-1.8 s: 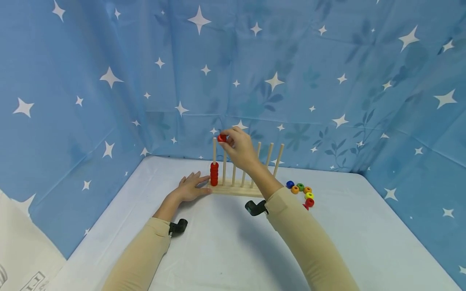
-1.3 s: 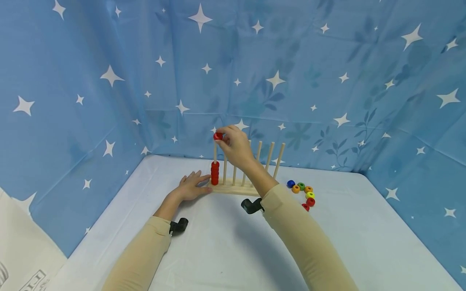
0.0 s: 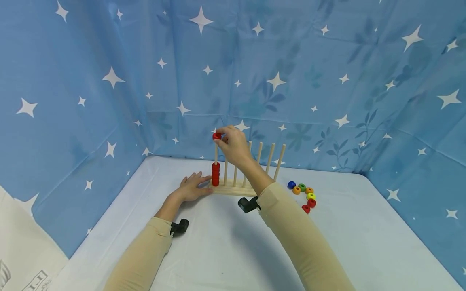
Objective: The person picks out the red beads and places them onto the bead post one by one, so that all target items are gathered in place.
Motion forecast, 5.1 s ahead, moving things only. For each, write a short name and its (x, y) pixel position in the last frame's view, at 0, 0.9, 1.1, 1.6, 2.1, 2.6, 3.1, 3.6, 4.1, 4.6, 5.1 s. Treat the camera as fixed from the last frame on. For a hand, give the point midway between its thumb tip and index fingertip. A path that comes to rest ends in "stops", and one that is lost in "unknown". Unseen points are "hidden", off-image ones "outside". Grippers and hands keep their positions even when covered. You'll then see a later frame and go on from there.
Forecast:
red bead: (217, 136) (216, 137) (216, 137) (216, 161) stops
right hand: (218, 136) (218, 137) (218, 137) (218, 136) (219, 136) (227, 143) (235, 150) (242, 157) (249, 157) (256, 157) (262, 155)

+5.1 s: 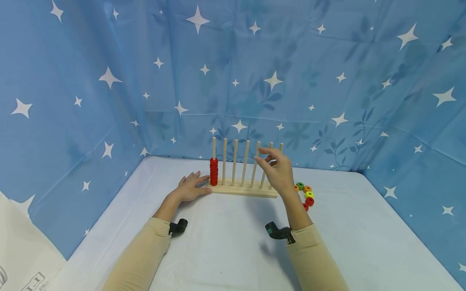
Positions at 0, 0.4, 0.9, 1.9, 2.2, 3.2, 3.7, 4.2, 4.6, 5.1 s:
right hand: (260, 154) (267, 153) (275, 154) (287, 158) (289, 158) (300, 165) (300, 170) (302, 175) (302, 180) (304, 186)

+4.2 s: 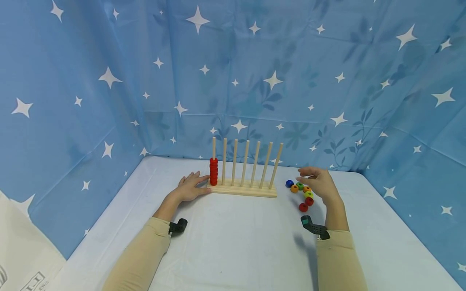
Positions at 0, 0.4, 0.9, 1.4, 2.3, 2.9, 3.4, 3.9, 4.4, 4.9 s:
red bead: (309, 201) (309, 201) (309, 201) (309, 201) (309, 201) (308, 201) (308, 198) (308, 195) (307, 187) (306, 180)
right hand: (302, 175) (302, 180) (303, 186) (307, 191) (309, 197) (309, 200) (311, 202) (312, 200) (309, 190) (308, 181)

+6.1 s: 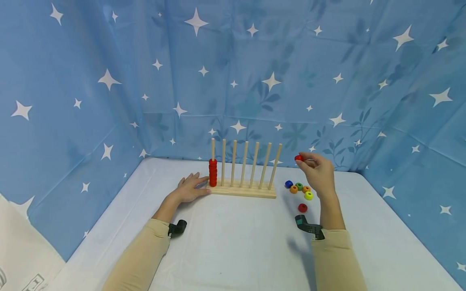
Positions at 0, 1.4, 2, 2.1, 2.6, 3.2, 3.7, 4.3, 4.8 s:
red bead: (299, 158) (288, 148) (279, 147) (276, 147) (262, 145) (240, 141) (228, 141) (223, 138) (221, 137)
right hand: (302, 157) (293, 148) (283, 148) (281, 147) (266, 145) (243, 142) (230, 141) (224, 139) (221, 137)

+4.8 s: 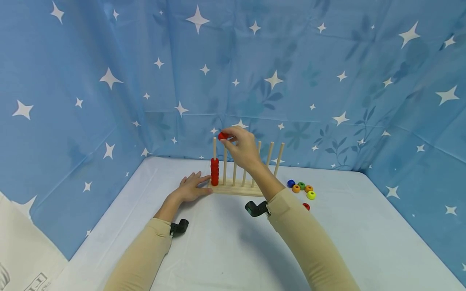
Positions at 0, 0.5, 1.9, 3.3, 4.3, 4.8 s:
red bead: (223, 137) (220, 137) (217, 136) (215, 137) (215, 156) (215, 156)

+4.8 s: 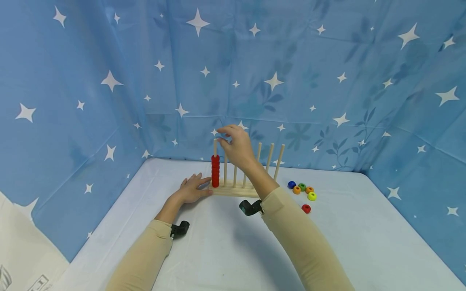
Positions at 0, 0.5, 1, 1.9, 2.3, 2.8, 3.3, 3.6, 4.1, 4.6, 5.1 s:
right hand: (220, 135) (224, 137) (229, 141) (235, 146) (239, 152) (241, 154) (248, 154) (253, 154) (261, 153) (271, 154) (277, 153)

